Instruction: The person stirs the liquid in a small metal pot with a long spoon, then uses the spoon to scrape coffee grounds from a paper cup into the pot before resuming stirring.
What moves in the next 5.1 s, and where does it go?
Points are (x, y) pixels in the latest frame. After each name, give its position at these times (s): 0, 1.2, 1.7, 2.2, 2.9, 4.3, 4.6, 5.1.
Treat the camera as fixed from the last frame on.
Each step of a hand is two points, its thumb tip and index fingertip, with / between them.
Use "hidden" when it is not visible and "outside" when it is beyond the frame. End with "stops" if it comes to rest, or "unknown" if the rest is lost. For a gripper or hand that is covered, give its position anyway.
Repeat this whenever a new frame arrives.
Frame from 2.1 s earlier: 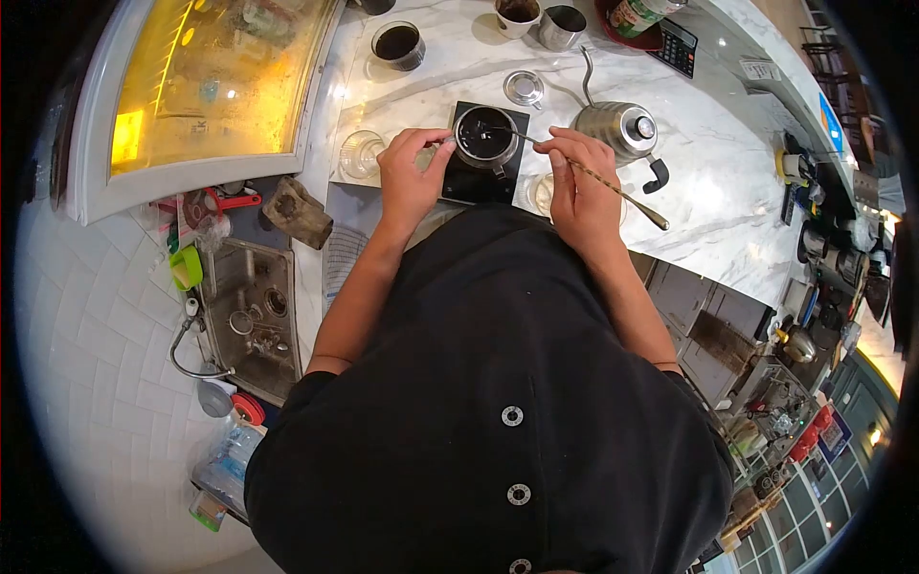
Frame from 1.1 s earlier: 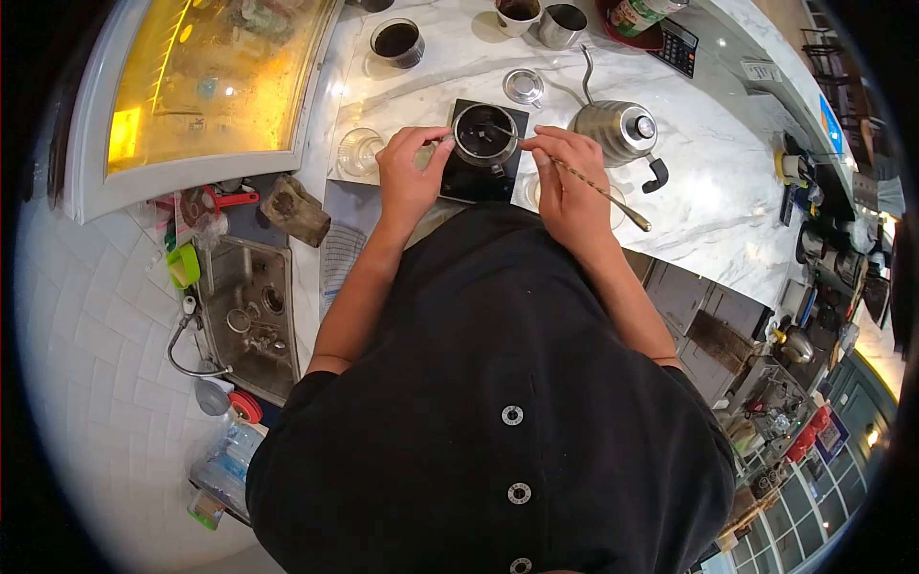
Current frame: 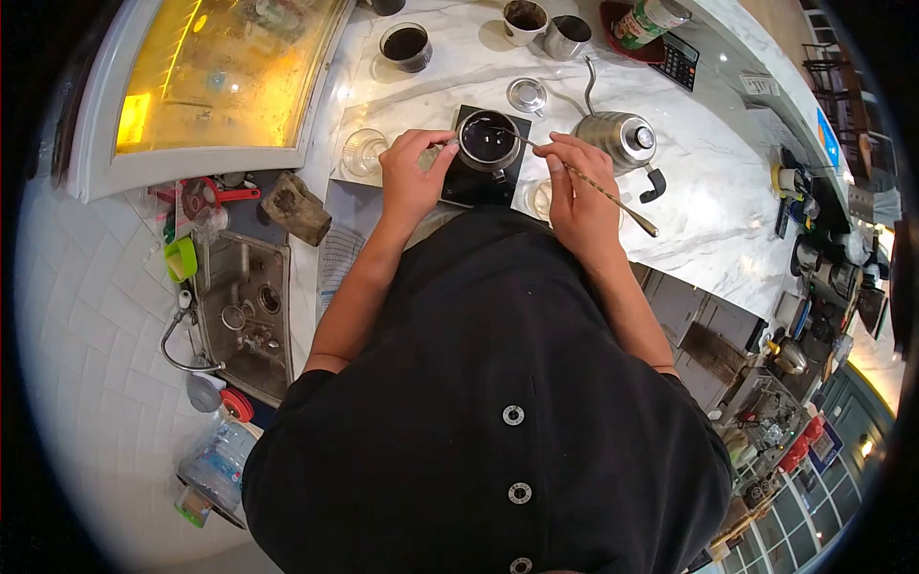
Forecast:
long twisted metal bar spoon: (577, 174) (578, 171) (580, 165) (577, 164) (578, 171) (544, 178) (541, 188) (549, 182)
right hand: (546, 159)/(541, 150) (543, 160)/(537, 151) (547, 153)/(543, 144) (543, 155)/(540, 144) (538, 160)/(541, 146) (518, 159)/(514, 144) (512, 165)/(510, 151) (519, 163)/(520, 149)

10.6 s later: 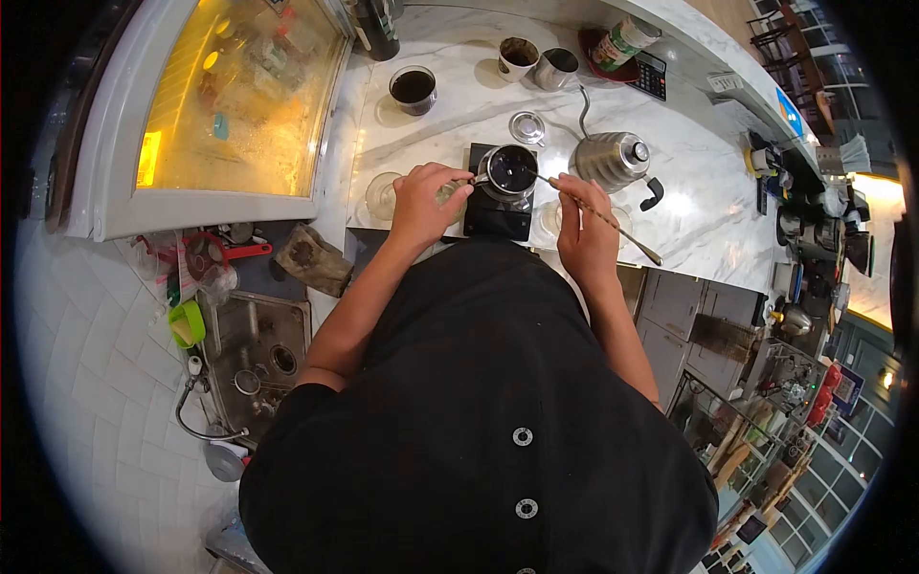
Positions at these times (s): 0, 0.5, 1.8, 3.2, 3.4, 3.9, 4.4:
left hand: (467, 190)/(464, 177) (466, 188)/(464, 177) (469, 191)/(466, 178) (471, 193)/(469, 178) (472, 196)/(471, 179) (462, 198)/(456, 164) (469, 196)/(448, 151)
right hand: (561, 196)/(557, 184) (554, 197)/(551, 184) (557, 195)/(555, 183) (550, 198)/(547, 186) (558, 194)/(555, 181) (573, 205)/(571, 191) (598, 204)/(591, 192)

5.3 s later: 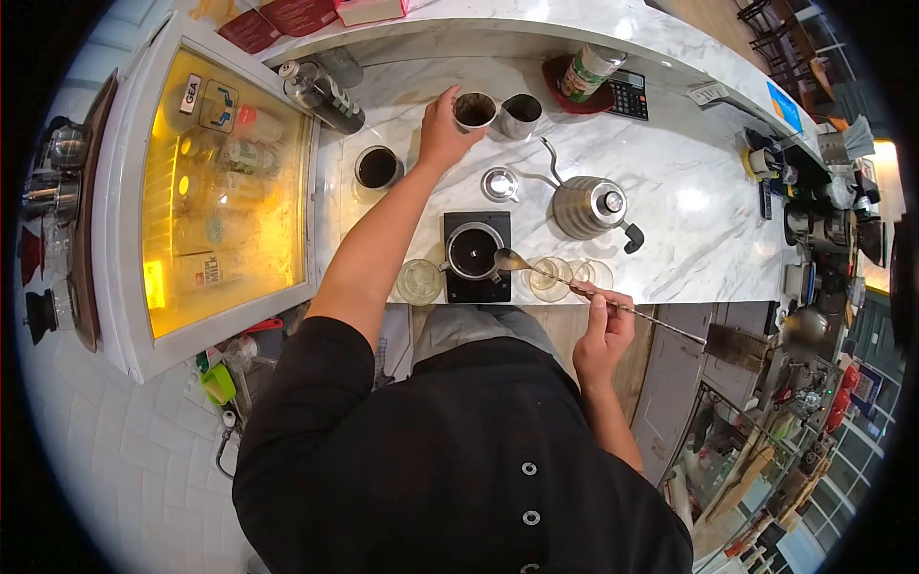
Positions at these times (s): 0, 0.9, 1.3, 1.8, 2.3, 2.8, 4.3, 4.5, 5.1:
long twisted metal bar spoon: (600, 298) (582, 323) (545, 397) (448, 462) (392, 487) (392, 484) (512, 392) (536, 346) (586, 258)
paper cup of coffee grounds: (472, 113) (410, 311) (390, 369) (333, 404) (300, 417) (299, 417) (388, 367) (397, 329) (397, 305)
left hand: (484, 133)/(458, 87) (451, 302)/(338, 314) (435, 332)/(313, 397) (387, 381)/(262, 428) (355, 408)/(239, 431) (353, 414)/(240, 428) (431, 355)/(328, 367) (435, 327)/(346, 308) (433, 308)/(355, 277)
right hand: (596, 298)/(594, 289) (591, 322)/(592, 315) (508, 376)/(511, 390) (415, 431)/(413, 450) (366, 453)/(358, 472) (365, 452)/(356, 470) (487, 389)/(477, 375) (526, 346)/(521, 335) (576, 257)/(573, 249)

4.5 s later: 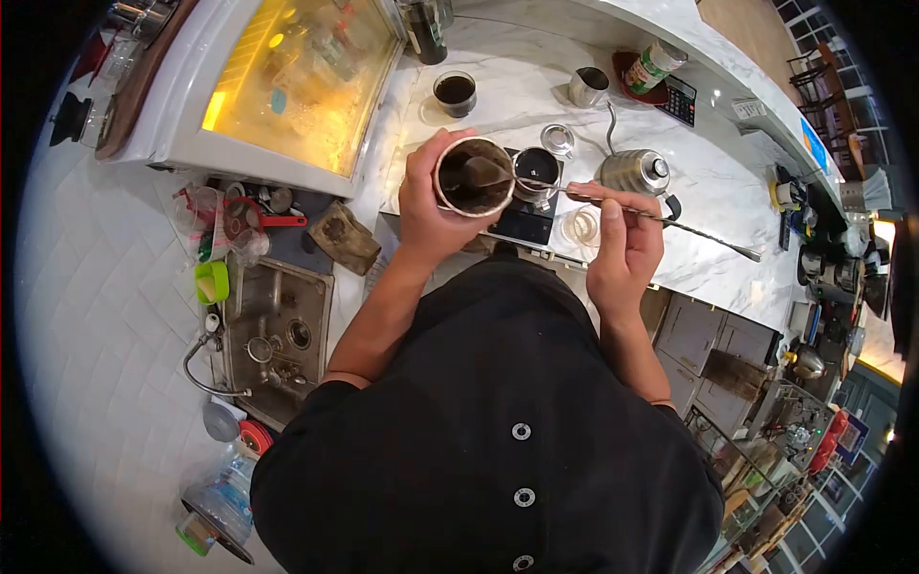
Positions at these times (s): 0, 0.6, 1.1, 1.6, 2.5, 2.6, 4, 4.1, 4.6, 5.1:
long twisted metal bar spoon: (615, 207) (644, 180) (635, 181) (626, 177) (625, 175) (631, 173) (618, 177) (616, 181) (609, 174) (616, 186)
left hand: (503, 199)/(441, 130) (496, 195)/(437, 136) (508, 186)/(455, 127) (509, 183)/(458, 125) (508, 183)/(460, 128) (507, 183)/(458, 127) (505, 190)/(455, 134) (504, 189)/(454, 135) unknown
right hand: (605, 204)/(602, 193) (637, 178)/(634, 170) (621, 178)/(614, 170) (610, 173)/(601, 165) (609, 171)/(603, 166) (611, 170)/(605, 163) (597, 172)/(591, 162) (591, 176)/(584, 162) (580, 173)/(574, 162) (590, 181)/(587, 170)

